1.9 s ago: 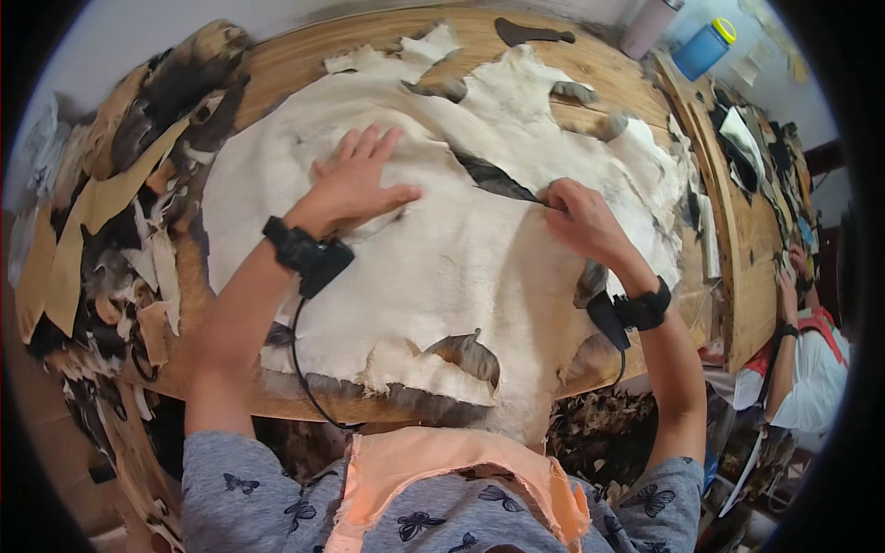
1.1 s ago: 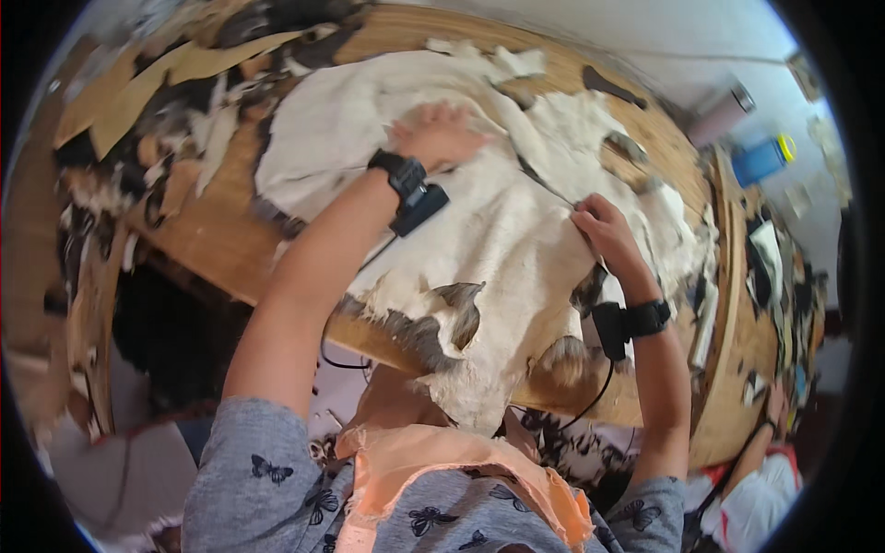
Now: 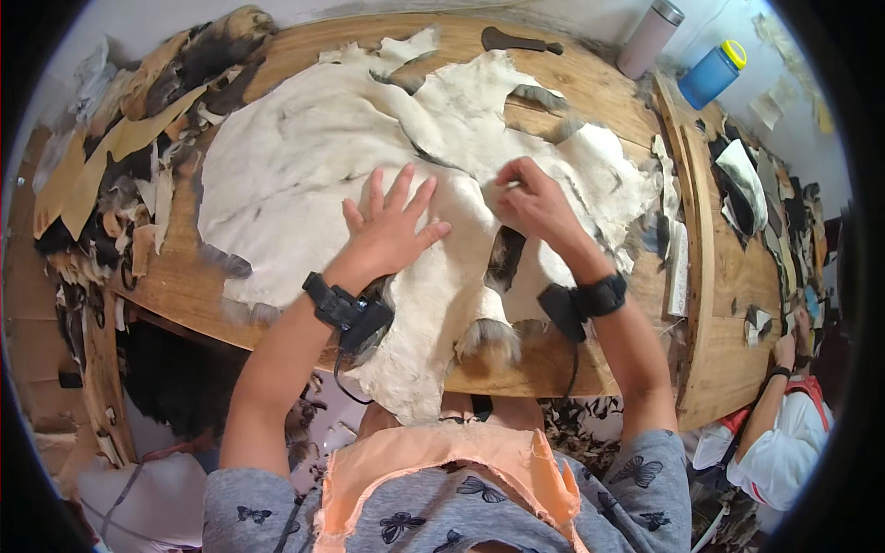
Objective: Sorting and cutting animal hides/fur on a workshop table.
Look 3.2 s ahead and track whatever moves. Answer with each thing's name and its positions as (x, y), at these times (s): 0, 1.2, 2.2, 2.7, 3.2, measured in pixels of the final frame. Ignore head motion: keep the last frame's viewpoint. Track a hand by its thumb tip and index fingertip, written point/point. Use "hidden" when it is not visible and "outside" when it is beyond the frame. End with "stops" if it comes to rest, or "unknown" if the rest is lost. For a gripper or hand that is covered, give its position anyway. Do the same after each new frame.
silver wide-bladed leather knife: (657, 235) (657, 235) (657, 235) (648, 231) (683, 216)
left hand: (445, 230)/(425, 184) (421, 266)/(409, 216) (394, 281)/(386, 232) (431, 290)/(436, 243) (431, 293)/(438, 244)
right hand: (506, 190)/(499, 185) (565, 215)/(552, 197) (654, 215)/(650, 209) (636, 202)/(649, 200) (679, 200)/(682, 207)

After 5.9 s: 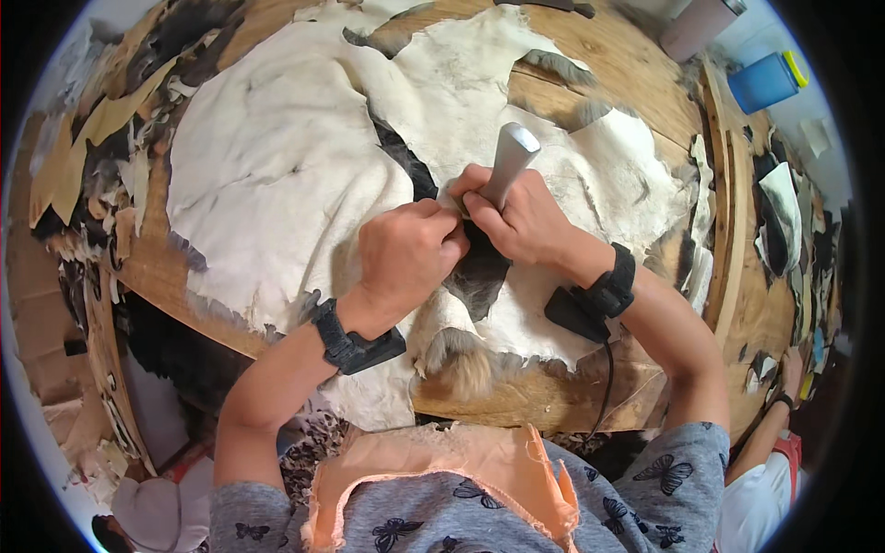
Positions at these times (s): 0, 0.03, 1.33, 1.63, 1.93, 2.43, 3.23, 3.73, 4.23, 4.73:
large cream-white animal hide: (318, 191) (318, 190) (319, 187) (319, 188) (334, 204) (344, 198) (338, 201) (333, 202) (338, 196) (339, 198)
silver wide-bladed leather knife: (501, 180) (499, 178) (461, 135) (461, 132) (538, 120) (619, 276) (553, 325) (524, 334) (513, 333) (507, 340)
left hand: (452, 234)/(452, 224) (451, 233)/(452, 223) (409, 220)/(420, 205) (412, 223)/(423, 206) (451, 205)/(463, 187) (461, 250)/(487, 203) (435, 331)/(449, 326) (436, 351)/(455, 336) (433, 326)/(460, 326) (432, 327)/(459, 319)
right hand: (475, 205)/(469, 200) (472, 202)/(467, 197) (438, 152)/(423, 151) (439, 144)/(426, 140) (522, 142)/(512, 137) (600, 275)/(615, 281) (548, 307)/(525, 289) (514, 319)/(509, 303) (503, 324)/(501, 310) (489, 333)/(492, 324)

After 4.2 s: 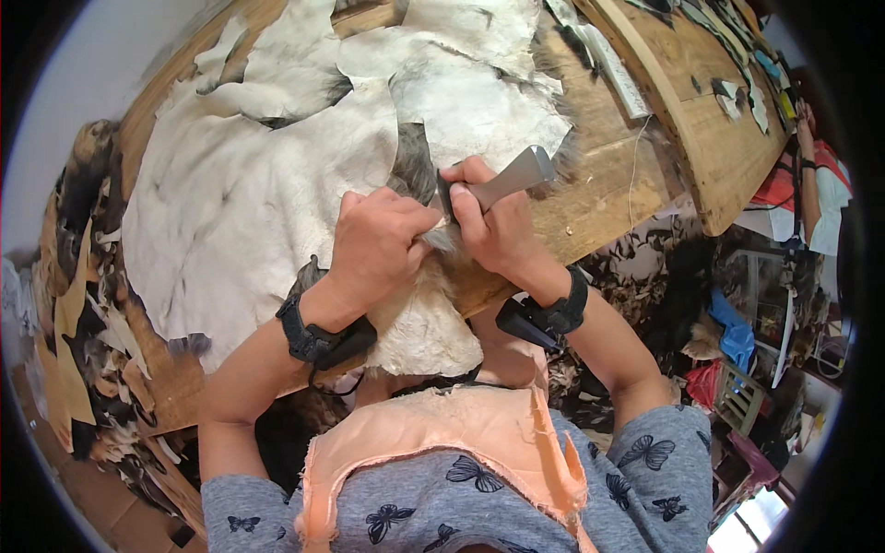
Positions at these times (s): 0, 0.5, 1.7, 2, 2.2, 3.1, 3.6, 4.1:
silver wide-bladed leather knife: (481, 195) (484, 203) (528, 132) (496, 172) (493, 176) (517, 105) (508, 108) (454, 89)
left hand: (413, 242)/(433, 223) (411, 240)/(423, 213) (344, 190)/(343, 146) (370, 201)/(354, 146) (375, 203)/(360, 146) (379, 197)/(363, 144) (370, 203)/(354, 152) (353, 205)/(340, 155)
right hand: (463, 189)/(454, 182) (459, 206)/(455, 198) (512, 147)/(525, 141) (486, 191)/(501, 178) (492, 192)/(513, 181) (517, 125)/(527, 115) (509, 128)/(521, 118) (454, 108)/(470, 99)

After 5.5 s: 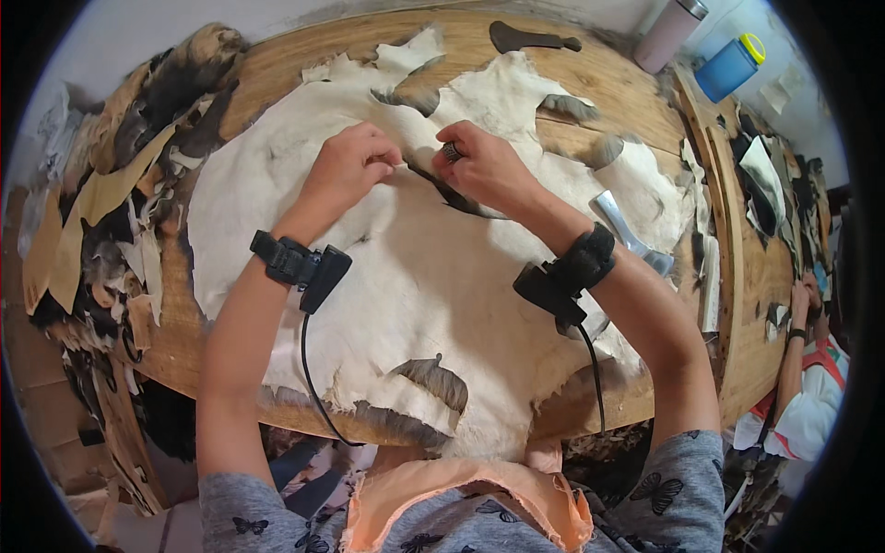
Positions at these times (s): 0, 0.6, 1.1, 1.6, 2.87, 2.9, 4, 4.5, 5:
left hand: (382, 168)/(389, 160) (376, 170)/(382, 166) (375, 168)/(379, 164) (377, 167)/(381, 161) (423, 202)/(440, 183) (425, 202)/(440, 187) (437, 202)/(435, 194) (437, 188)/(442, 180) (446, 196)/(457, 191)
right hand: (448, 160)/(443, 142) (450, 184)/(420, 167) (435, 176)/(411, 154) (450, 169)/(434, 149) (431, 349)/(404, 300) (422, 352)/(395, 304) (410, 382)/(382, 313) (473, 218)/(458, 192) (475, 165)/(475, 125)

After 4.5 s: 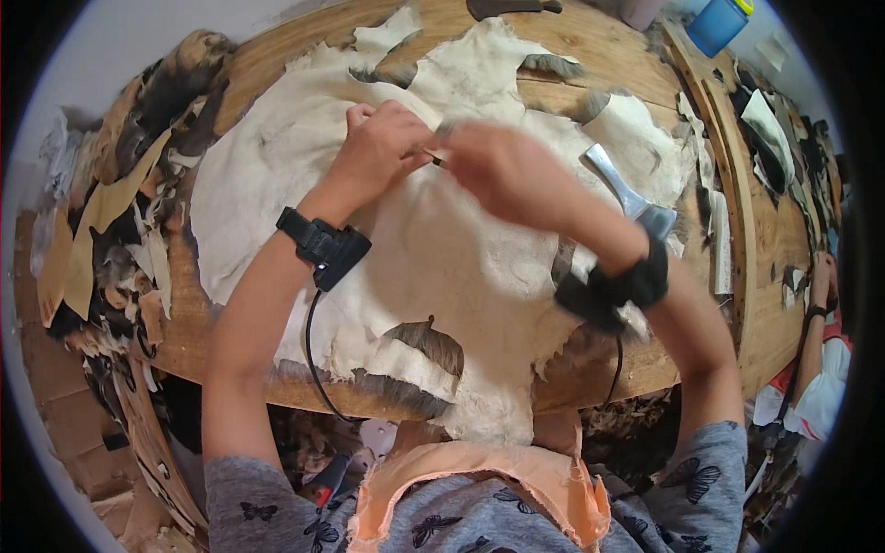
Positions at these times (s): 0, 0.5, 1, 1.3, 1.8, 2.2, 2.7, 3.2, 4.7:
large cream-white animal hide: (373, 228) (382, 231) (390, 232) (389, 231) (391, 232) (404, 230) (412, 230) (416, 235) (421, 229)
left hand: (426, 157)/(429, 149) (435, 164)/(445, 158) (438, 158)/(445, 161) (424, 163)/(439, 155) (438, 177)/(444, 168) (465, 236)/(467, 181) (474, 255)/(469, 183) (477, 254)/(470, 186) (449, 175)/(455, 136)
right hand: (457, 180)/(440, 156) (465, 133)/(463, 95) (462, 134)/(462, 96) (460, 135)/(460, 96) (466, 133)/(462, 96) (605, 181)/(596, 178) (576, 255)/(570, 270) (576, 304)/(586, 308) (555, 235)/(563, 260)

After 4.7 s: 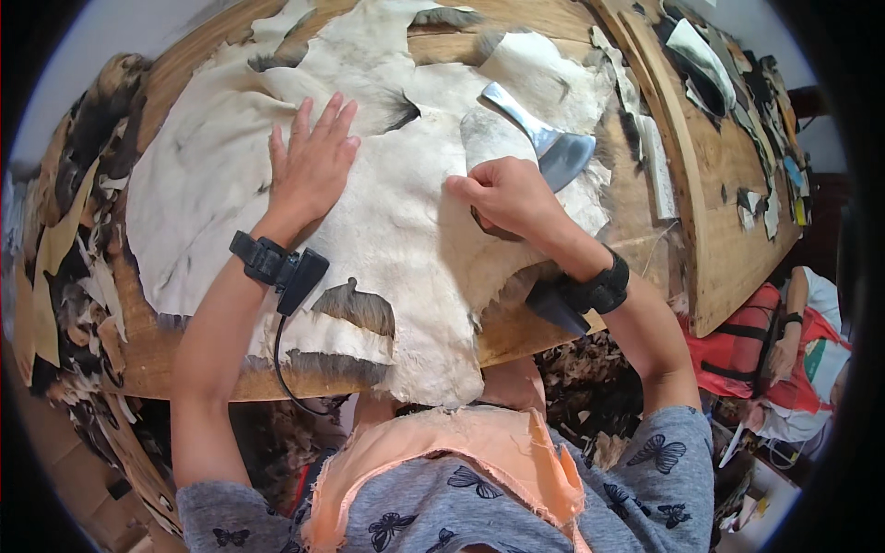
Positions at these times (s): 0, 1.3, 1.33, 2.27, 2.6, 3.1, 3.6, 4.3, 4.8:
large cream-white animal hide: (325, 200) (331, 199) (323, 208) (323, 208) (323, 208) (323, 208) (322, 214) (307, 201) (323, 210)
silver wide-bladed leather knife: (542, 138) (542, 138) (542, 138) (542, 138) (529, 131) (515, 115) (567, 95) (609, 124) (667, 178)
left hand: (347, 143)/(349, 105) (355, 154)/(350, 112) (359, 160)/(352, 115) (456, 270)/(458, 204) (458, 276)/(458, 200) (494, 328)/(490, 267) (487, 264)/(477, 241) (402, 244)/(405, 244) (500, 307)/(498, 256)
right hand: (460, 179)/(476, 204) (488, 216)/(491, 218) (495, 214)/(499, 214) (536, 230)/(544, 219) (539, 135)/(547, 121) (518, 133)/(525, 107) (559, 89)/(551, 84) (606, 105)/(594, 106) (690, 152)/(670, 157)

